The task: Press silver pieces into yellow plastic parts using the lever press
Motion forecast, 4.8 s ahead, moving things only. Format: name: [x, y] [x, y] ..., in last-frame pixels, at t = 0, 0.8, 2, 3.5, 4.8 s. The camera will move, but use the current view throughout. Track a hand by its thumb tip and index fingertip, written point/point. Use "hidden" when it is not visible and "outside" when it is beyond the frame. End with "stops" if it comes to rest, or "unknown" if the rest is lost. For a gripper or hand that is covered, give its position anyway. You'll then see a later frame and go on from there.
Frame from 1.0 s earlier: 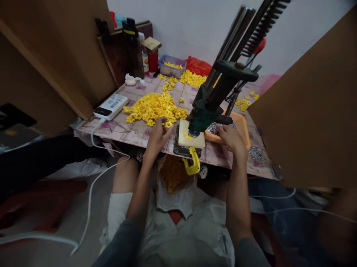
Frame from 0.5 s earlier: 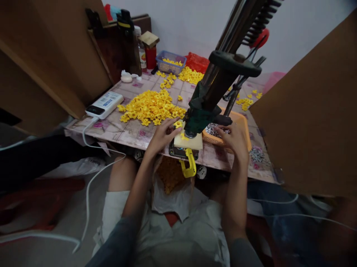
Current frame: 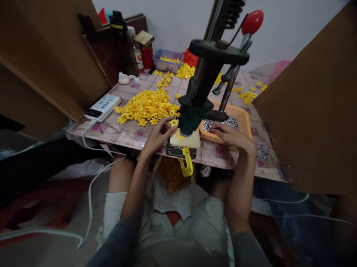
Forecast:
yellow plastic part: [174, 122] [175, 123] [177, 134] [181, 138] [181, 138]
yellow plastic part: hidden hidden hidden [145, 128] [177, 128]
left hand: [176, 128]/[175, 120] [176, 128]/[176, 119] [182, 139]/[181, 130] [149, 127]/[144, 125] [179, 132]/[179, 127]
right hand: [209, 130]/[211, 133] [214, 130]/[210, 128] [269, 38]/[245, 33] [210, 128]/[213, 135] [191, 137]/[187, 139]

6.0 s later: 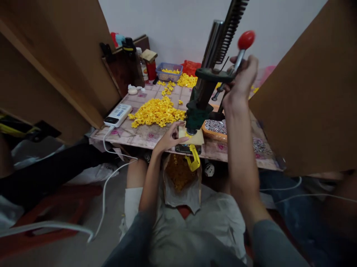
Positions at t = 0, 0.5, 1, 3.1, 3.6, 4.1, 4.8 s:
press lever with red knob: [235, 72] [229, 80] stops
yellow plastic part: hidden hidden [174, 124] hidden hidden [167, 125] [187, 136]
left hand: [187, 136]/[184, 127] [166, 128]/[164, 126] [175, 123]/[179, 122] [182, 118]/[185, 118] [173, 131]/[175, 127] [174, 126]/[172, 123] [188, 139]/[186, 133]

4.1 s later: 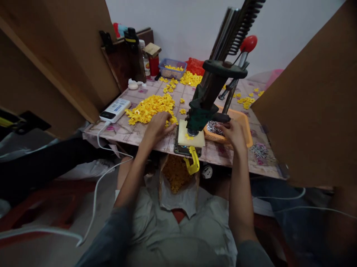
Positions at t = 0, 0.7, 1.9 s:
yellow plastic part: [167, 123] [187, 136] [186, 134]
left hand: [174, 124]/[172, 121] [189, 140]/[186, 133] [187, 139]/[186, 132]
right hand: [215, 123]/[217, 125] [196, 140]/[193, 141] [208, 164]/[207, 166]

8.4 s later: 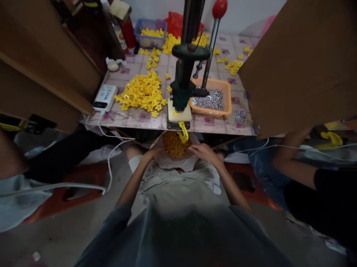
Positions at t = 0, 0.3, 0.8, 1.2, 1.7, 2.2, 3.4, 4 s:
press lever with red knob: [212, 46] [212, 46] [212, 46] [212, 46] [212, 46] [212, 46] [227, 52] [212, 49]
yellow plastic part: hidden hidden [174, 115] [177, 114] [177, 114] [176, 115] [177, 113] [172, 126]
right hand: [192, 146]/[193, 149] [222, 99]/[219, 102] [204, 105]/[205, 107] [212, 95]/[210, 99] [204, 107]/[208, 110] [210, 96]/[208, 100] [257, 35]/[211, 42] [203, 100]/[204, 103]

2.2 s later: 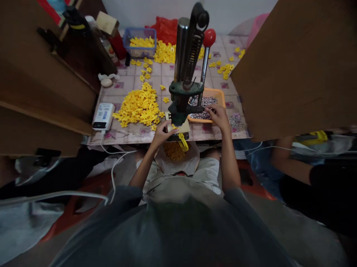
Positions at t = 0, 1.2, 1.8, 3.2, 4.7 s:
press lever with red knob: [204, 70] [219, 78] [204, 70] stops
yellow plastic part: [174, 127] [175, 126] [172, 139] hidden hidden
left hand: [178, 129]/[173, 125] [174, 131]/[168, 116] [158, 129]/[152, 123] [177, 131]/[172, 125] [168, 120]/[164, 117]
right hand: [205, 108]/[203, 111] [243, 74]/[202, 68] [199, 110]/[200, 112] [217, 102]/[208, 91] [202, 106]/[200, 109]

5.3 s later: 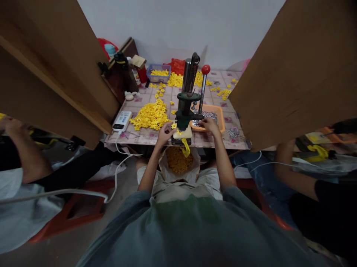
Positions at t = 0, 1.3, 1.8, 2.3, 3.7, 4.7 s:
press lever with red knob: [203, 90] [203, 90] [212, 111] [203, 89] stops
yellow plastic part: [173, 127] [178, 132] [180, 133] [180, 133] [180, 133] hidden
left hand: [176, 129]/[173, 124] [181, 135]/[179, 130] [170, 126]/[173, 121] [171, 124]/[170, 123] [179, 132]/[178, 128] [182, 135]/[179, 130]
right hand: [199, 122]/[201, 125] [219, 97]/[214, 91] [218, 109]/[204, 117] [197, 125]/[197, 127] [185, 135]/[182, 135] [218, 90]/[206, 85]

